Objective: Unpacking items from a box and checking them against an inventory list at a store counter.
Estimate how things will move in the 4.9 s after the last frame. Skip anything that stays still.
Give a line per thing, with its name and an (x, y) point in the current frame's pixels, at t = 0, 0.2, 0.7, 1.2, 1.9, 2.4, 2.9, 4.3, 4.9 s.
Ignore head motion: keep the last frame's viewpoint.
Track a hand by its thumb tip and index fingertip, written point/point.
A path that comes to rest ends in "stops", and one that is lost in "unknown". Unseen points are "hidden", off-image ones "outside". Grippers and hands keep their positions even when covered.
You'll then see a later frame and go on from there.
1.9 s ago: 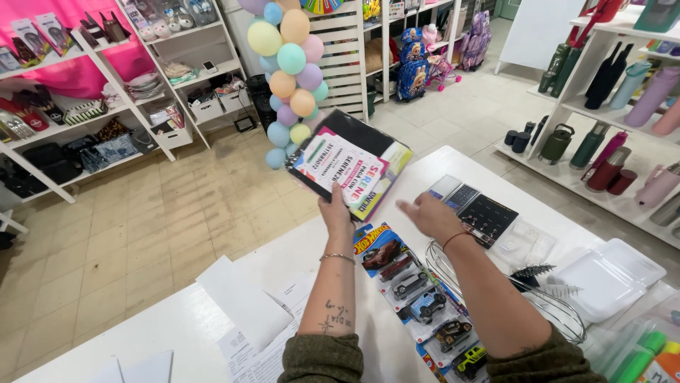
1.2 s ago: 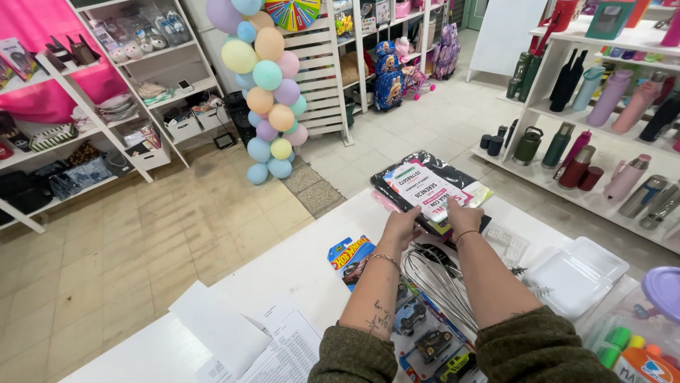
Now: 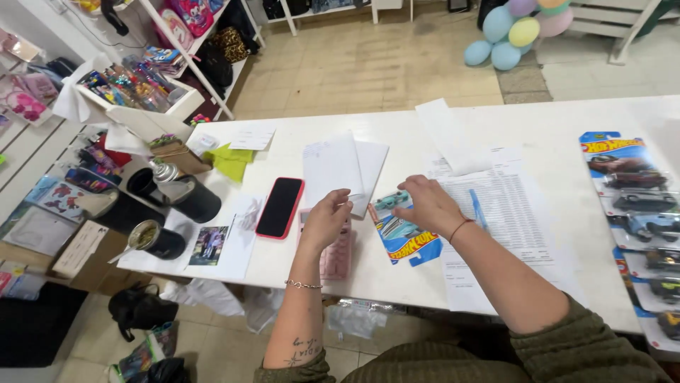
teal Hot Wheels car pack: (405, 227) (401, 229) (445, 162) (575, 127) (646, 130) (668, 132) stops
left hand: (349, 206)/(348, 193) (356, 220)/(354, 206) (429, 194)/(397, 167) (547, 165)/(526, 158) (598, 149)/(591, 143) (549, 162)/(543, 150) (292, 288)/(287, 272) outside outside
right hand: (396, 212)/(401, 189) (383, 215)/(382, 192) (463, 158)/(487, 155) (583, 150)/(616, 161) (656, 173)/(660, 157) (569, 154)/(564, 141) (309, 265)/(300, 261) outside outside

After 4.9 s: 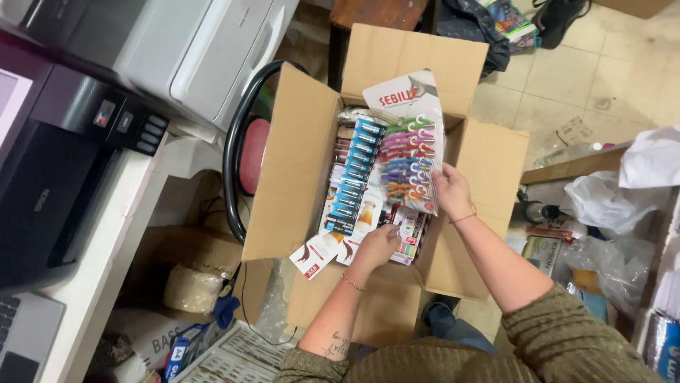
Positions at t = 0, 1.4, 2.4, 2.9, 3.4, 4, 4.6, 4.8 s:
Sebille card of colorful metal straws: (407, 144) outside outside outside outside outside outside outside
left hand: (400, 241)/(398, 231) outside outside outside outside outside outside outside
right hand: (431, 173)/(429, 165) outside outside outside outside outside outside outside

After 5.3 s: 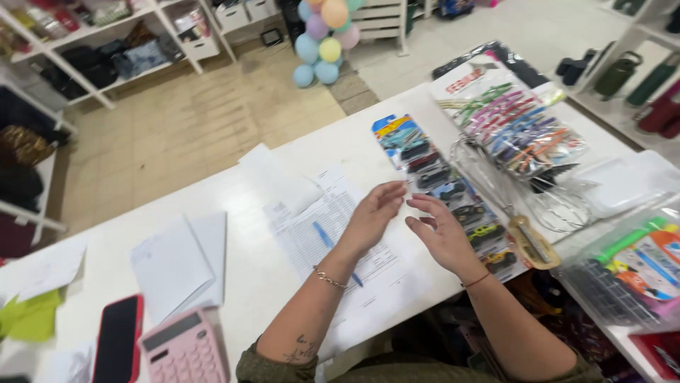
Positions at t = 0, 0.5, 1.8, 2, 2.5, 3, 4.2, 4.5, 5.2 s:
blue ballpoint pen: (334, 250) (338, 245) (336, 206) (315, 220) (263, 273) stops
left hand: (399, 201)/(399, 182) (283, 270)/(277, 257) (282, 267)/(277, 254) (269, 276)/(270, 258) outside outside outside outside unknown
right hand: (405, 223)/(407, 203) (331, 262)/(350, 260) (314, 207)/(311, 213) (294, 226)/(310, 238) (188, 378)/(227, 355) outside outside outside outside

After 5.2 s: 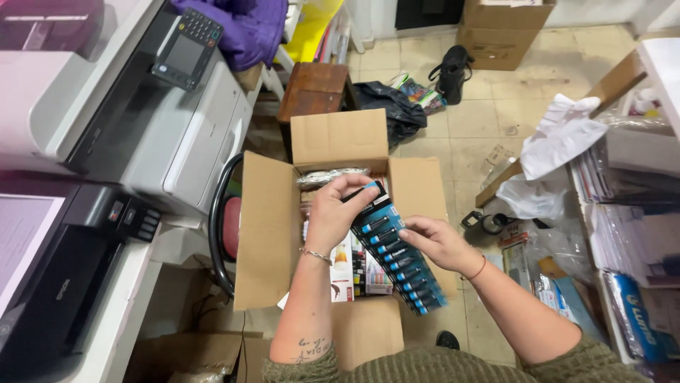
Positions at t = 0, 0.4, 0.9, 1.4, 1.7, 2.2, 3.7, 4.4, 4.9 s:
blue and black AAA battery strip: (395, 250) (502, 242) outside outside outside outside outside outside outside
left hand: (376, 193)/(372, 182) (479, 206)/(477, 200) outside outside outside outside outside outside outside
right hand: (403, 235)/(395, 234) (525, 240)/(515, 232) outside outside outside outside outside outside outside

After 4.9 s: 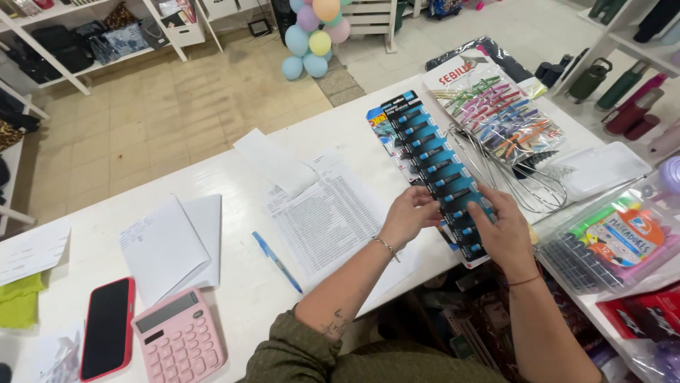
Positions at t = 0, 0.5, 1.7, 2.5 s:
blue ballpoint pen: (276, 262) (276, 262) (327, 212) (314, 222)
blue and black AAA battery strip: (440, 176) (440, 188) (425, 192) (425, 192)
left hand: (437, 203)/(430, 193) (414, 204)/(403, 203) (254, 228)/(253, 226) (265, 229)/(260, 228)
right hand: (468, 205)/(478, 187) (467, 205)/(475, 189) (311, 214)/(305, 227) (296, 244)/(295, 243)

